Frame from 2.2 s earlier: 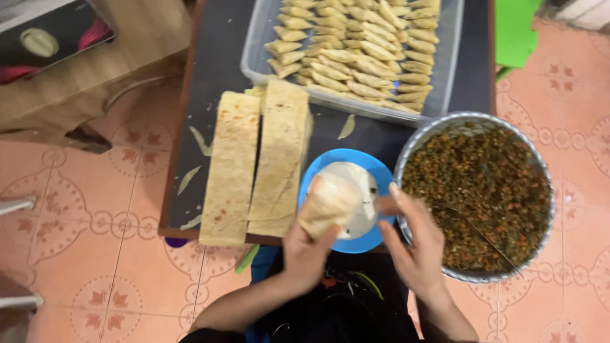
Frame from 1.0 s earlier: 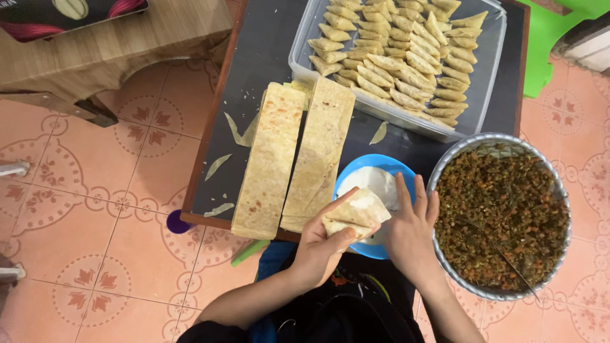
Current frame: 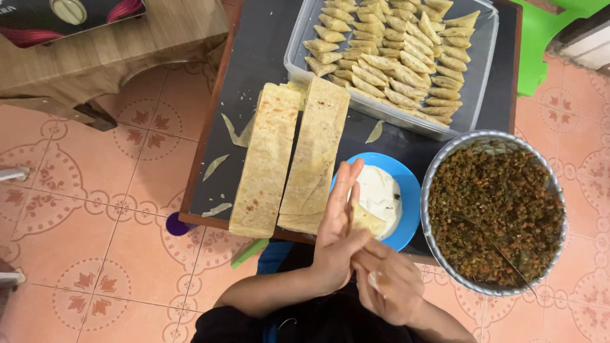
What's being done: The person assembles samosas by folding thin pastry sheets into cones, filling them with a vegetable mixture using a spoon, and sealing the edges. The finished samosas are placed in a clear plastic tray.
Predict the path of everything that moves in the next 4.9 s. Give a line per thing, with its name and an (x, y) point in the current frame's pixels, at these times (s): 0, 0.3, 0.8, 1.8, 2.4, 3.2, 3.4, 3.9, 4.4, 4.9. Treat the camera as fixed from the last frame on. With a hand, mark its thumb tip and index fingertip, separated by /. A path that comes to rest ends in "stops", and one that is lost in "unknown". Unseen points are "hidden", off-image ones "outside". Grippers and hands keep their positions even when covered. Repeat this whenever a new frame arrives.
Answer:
folded triangular samosa: (366, 224) (387, 244) (373, 229) (405, 58) hidden hidden hidden hidden hidden hidden
thin pastry sheet (samosa wrapper): (265, 160) (265, 160) (265, 160) (265, 160) (265, 160) (249, 157) (279, 120) (296, 189) (368, 249) (423, 254)
left hand: (368, 237)/(345, 161) (380, 237)/(368, 167) (382, 228)/(390, 222) (276, 218)/(275, 194) (229, 226)/(222, 202) (230, 227)/(205, 189) (228, 224)/(206, 189) (285, 179)/(295, 163) (349, 247)/(369, 229) (395, 261)/(406, 230)
right hand: (359, 267)/(371, 264) (399, 250)/(438, 234) (406, 234)/(448, 214) (429, 62)/(457, 45) (270, 197)/(275, 153) (255, 206)/(242, 185) (313, 116)/(318, 108) (318, 282)/(309, 251) (406, 224)/(425, 190) (412, 268)/(439, 212)

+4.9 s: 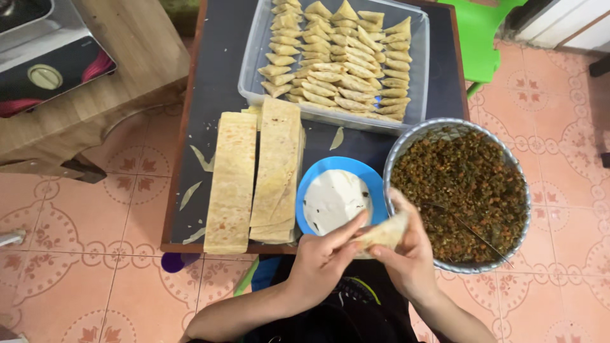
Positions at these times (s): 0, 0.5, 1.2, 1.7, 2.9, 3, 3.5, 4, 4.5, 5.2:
thin pastry sheet (samosa wrapper): (383, 234) (401, 249) (437, 232) (439, 268) (382, 198) (383, 196) (419, 204) (446, 205) (463, 216) (462, 224)
long metal spoon: (469, 230) (469, 230) (469, 230) (469, 230) (450, 213) (451, 215) (490, 218) (515, 219) (471, 206) (471, 206)
left hand: (355, 244)/(361, 214) (393, 236)/(386, 185) (436, 210)/(456, 209) (436, 268)/(456, 245) (383, 192)/(384, 167) (386, 192)/(386, 168) (431, 200)/(432, 180) (441, 198)/(450, 182) (452, 218)/(459, 198) (459, 232)/(464, 213)
right hand: (374, 249)/(391, 193) (415, 244)/(438, 206) (474, 255)/(512, 238) (474, 247)/(497, 215) (476, 212)/(486, 204) (473, 215)/(485, 205) (517, 223)/(541, 219) (532, 237)/(547, 237) (520, 241)/(557, 209) (484, 254)/(500, 230)

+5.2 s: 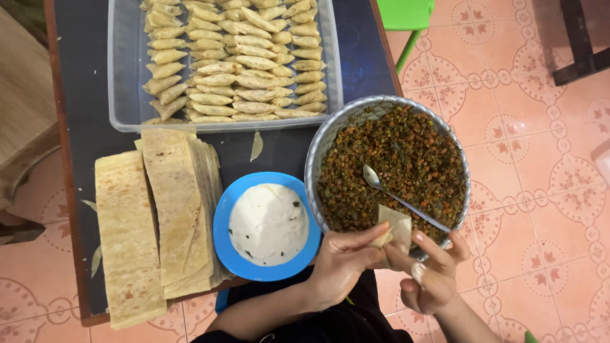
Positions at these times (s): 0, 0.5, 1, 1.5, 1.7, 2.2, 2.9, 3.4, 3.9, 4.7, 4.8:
thin pastry sheet (samosa wrapper): (392, 232) (400, 230) (373, 247) (380, 261) (373, 224) (375, 241) (300, 263) (203, 256) (217, 276) (216, 275) (211, 276)
left hand: (378, 253)/(385, 225) (376, 233)/(379, 217) (372, 232)/(377, 196) (378, 237)/(393, 257) (369, 243)/(382, 246) (359, 263)/(373, 246) (276, 295)/(255, 240) (207, 274)/(204, 248) (212, 301)/(219, 253) (212, 295)/(177, 233) (212, 278)/(180, 226)
right hand: (403, 277)/(410, 254) (406, 246)/(442, 205) (390, 275)/(399, 237) (384, 266)/(422, 266) (404, 264)/(456, 231) (396, 275)/(441, 223) (326, 260)/(356, 213) (266, 241)/(239, 237) (277, 251)/(252, 254) (245, 298)/(232, 303) (243, 303)/(234, 308)

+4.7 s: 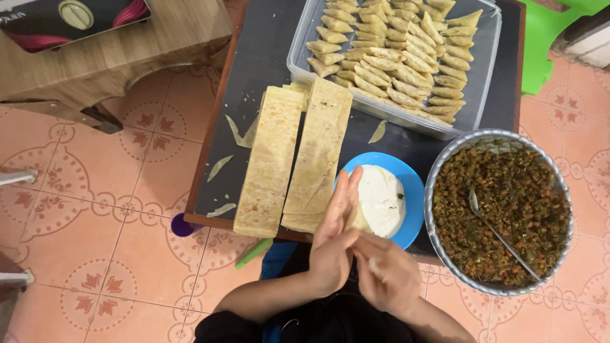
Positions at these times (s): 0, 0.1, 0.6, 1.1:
thin pastry sheet (samosa wrapper): (358, 221) (360, 220) (387, 242) (384, 246)
left hand: (358, 235)/(346, 171) (362, 221)/(346, 167) (393, 252)/(396, 221) (390, 259)/(401, 248)
right hand: (361, 253)/(366, 251) (371, 256)/(387, 253) (400, 251)/(433, 218) (430, 249)/(434, 243)

